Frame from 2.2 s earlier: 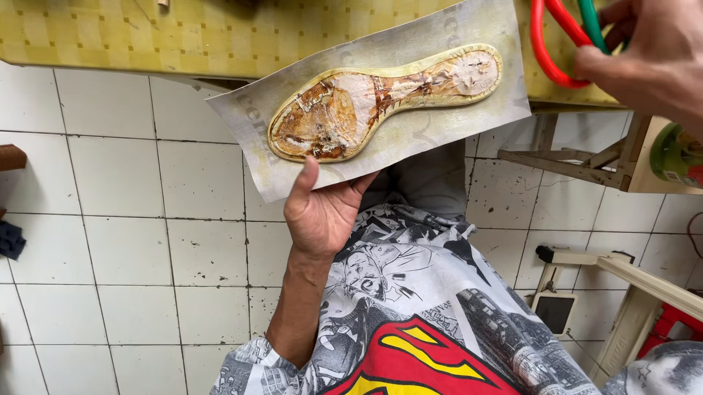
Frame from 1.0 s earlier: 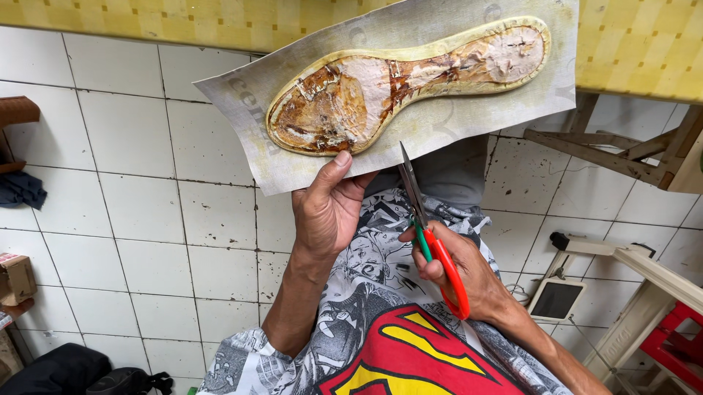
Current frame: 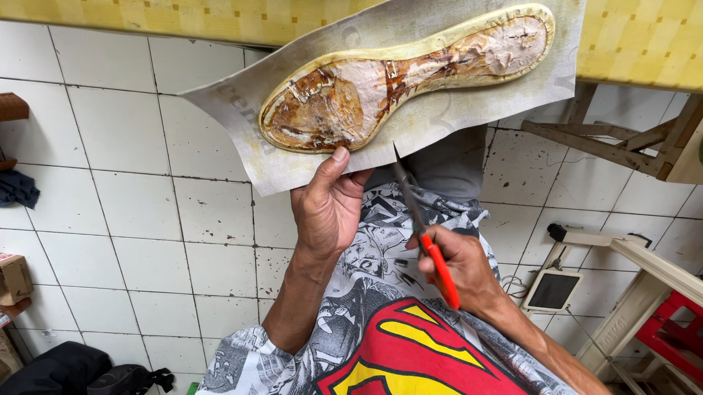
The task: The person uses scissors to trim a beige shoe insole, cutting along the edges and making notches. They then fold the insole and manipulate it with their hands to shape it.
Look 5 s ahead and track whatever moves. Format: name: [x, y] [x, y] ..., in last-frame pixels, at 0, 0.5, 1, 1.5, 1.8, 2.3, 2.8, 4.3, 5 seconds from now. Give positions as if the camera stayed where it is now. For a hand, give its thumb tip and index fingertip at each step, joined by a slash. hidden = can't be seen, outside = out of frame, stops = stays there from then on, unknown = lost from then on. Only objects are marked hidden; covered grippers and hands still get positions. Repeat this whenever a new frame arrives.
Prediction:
red and green handled scissors: [423, 233] [443, 217] [440, 213] [438, 215] [446, 228] [458, 198] [457, 200] [425, 236] [423, 230]
right hand: [417, 270]/[411, 252] [447, 241]/[416, 227] [439, 242]/[419, 231] [434, 244]/[426, 237] [448, 263]/[429, 252] [455, 222]/[431, 214] [454, 228]/[431, 216] [421, 267]/[413, 243] [411, 258]/[419, 244]

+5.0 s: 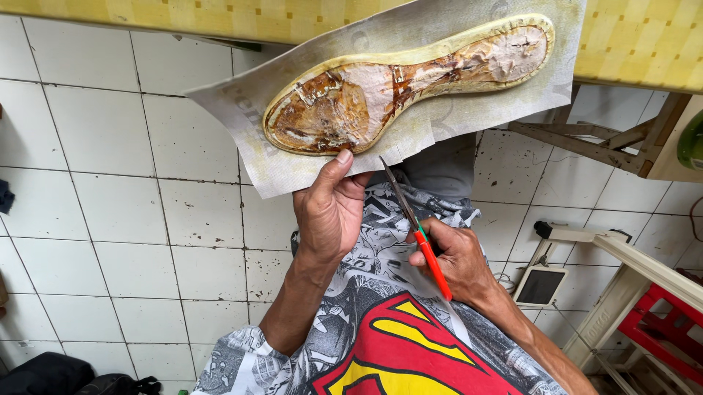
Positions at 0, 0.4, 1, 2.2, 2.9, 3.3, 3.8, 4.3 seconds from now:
red and green handled scissors: [417, 230] [555, 222] [670, 22] stops
shoe insole with beige leather covering: [400, 90] [392, 83] [342, 161] [356, 212] [458, 199] [427, 213] [445, 212] [440, 220]
left hand: [346, 154]/[330, 122] [339, 150]/[312, 113] [270, 215]/[279, 184] [258, 267]/[309, 211] [491, 231]/[474, 170] [448, 155]/[440, 123] [458, 160]/[451, 117] [475, 188]/[460, 135]
right hand: [406, 259]/[413, 244] [516, 228]/[536, 203] [618, 10]/outside [424, 194]/[414, 186] [505, 206]/[514, 189] [439, 248]/[442, 195] [578, 211]/[596, 115] [618, 111]/[613, 43]

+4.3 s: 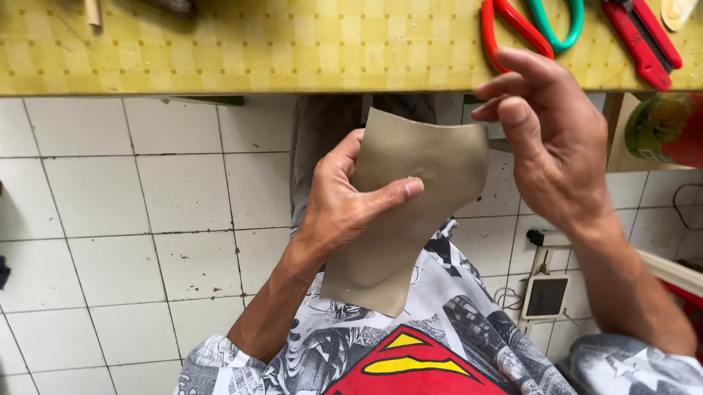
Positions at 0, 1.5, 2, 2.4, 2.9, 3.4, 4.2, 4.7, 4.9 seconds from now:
shoe insole with beige leather covering: [398, 217] [403, 241] [390, 227] [390, 227] [387, 236] [386, 229] [376, 224] stops
left hand: [420, 184]/[403, 143] [411, 230]/[387, 231] [398, 205]/[385, 199] [401, 206]/[387, 203] [390, 228]/[381, 210] [383, 205]/[374, 192] [368, 193]/[359, 186] [360, 197]/[353, 187] [362, 188]/[355, 180]
right hand: [509, 105]/[501, 56] [419, 193]/[432, 215] [466, 132]/[435, 128] [447, 163]/[432, 180] [417, 172]/[423, 194] [397, 159]/[410, 185] [426, 162]/[424, 180] [386, 174]/[393, 195] [383, 170]/[389, 190]

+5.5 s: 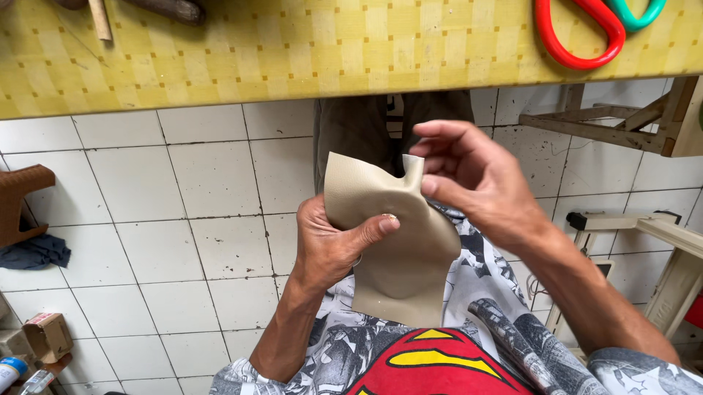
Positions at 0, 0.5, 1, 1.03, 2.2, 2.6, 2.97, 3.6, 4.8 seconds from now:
shoe insole with beige leather covering: [400, 244] [402, 250] [405, 254] [405, 254] [402, 255] [401, 258] [398, 257] [403, 241] [404, 244]
left hand: [394, 222]/[384, 204] [402, 234]/[393, 215] [407, 242]/[398, 215] [406, 245]/[397, 218] [402, 241]/[389, 225] [404, 244]/[395, 214] [405, 251]/[394, 221] [389, 211]/[383, 193] [396, 215]/[385, 197]
right hand: [422, 185]/[418, 133] [445, 198]/[427, 173] [443, 190]/[442, 194] [442, 191]/[441, 195] [419, 173]/[404, 188] [416, 194]/[422, 206] [421, 196]/[427, 205] [396, 165]/[412, 186] [433, 175]/[427, 185]

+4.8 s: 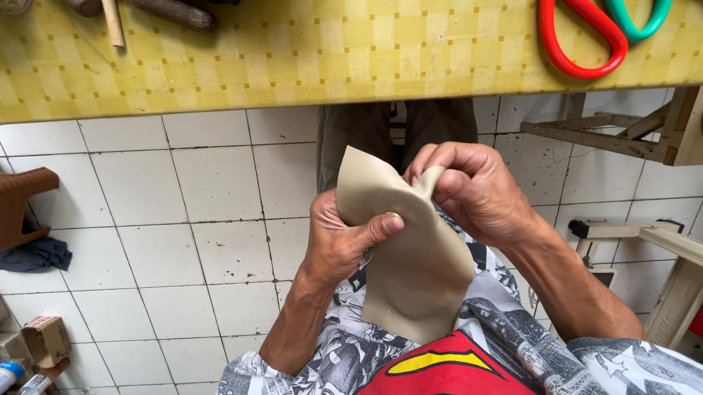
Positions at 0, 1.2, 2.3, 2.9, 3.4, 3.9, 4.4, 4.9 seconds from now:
shoe insole with beige leather covering: [409, 248] [390, 230] [394, 235] [392, 241] [393, 240] [394, 243] [377, 230] [364, 219]
left hand: [400, 219]/[390, 201] [373, 185]/[360, 180] [391, 214]/[384, 196] [386, 222]/[379, 193] [382, 221]/[375, 195] [390, 231]/[381, 208] [373, 190]/[366, 180] [353, 175]/[344, 172]
right hand: [438, 179]/[431, 190] [456, 170]/[412, 197] [421, 202]/[426, 203] [405, 212]/[400, 199] [412, 198]/[405, 205] [403, 197]/[409, 210] [388, 168]/[377, 169] [393, 198]/[389, 196]

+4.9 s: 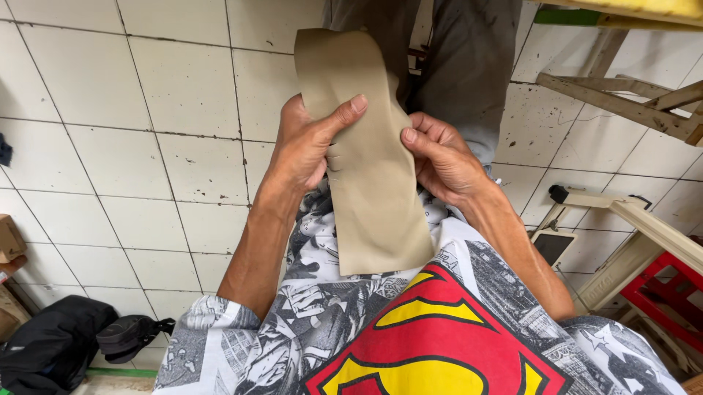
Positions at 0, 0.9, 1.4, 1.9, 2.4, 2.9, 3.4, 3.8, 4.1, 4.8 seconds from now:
shoe insole with beige leather covering: [368, 154] [381, 146] [380, 146] [385, 132] [390, 130] [392, 120] [330, 147] [301, 49] outside [259, 66]
left hand: [369, 94]/[355, 90] [383, 138]/[378, 136] [384, 136]/[382, 135] [384, 120]/[379, 120] [388, 116]/[388, 117] [395, 145]/[394, 141] [355, 208]/[349, 190] [340, 155]/[320, 134] [303, 112]/[274, 88] [309, 142]/[303, 123]
right hand: [405, 133]/[400, 130] [415, 120]/[412, 119] [406, 121]/[399, 121] [436, 142]/[417, 149] [430, 139]/[427, 147] [435, 116]/[421, 118] [397, 158]/[394, 164] [454, 110]/[397, 94] [424, 96]/[396, 91] [377, 128]/[367, 136]

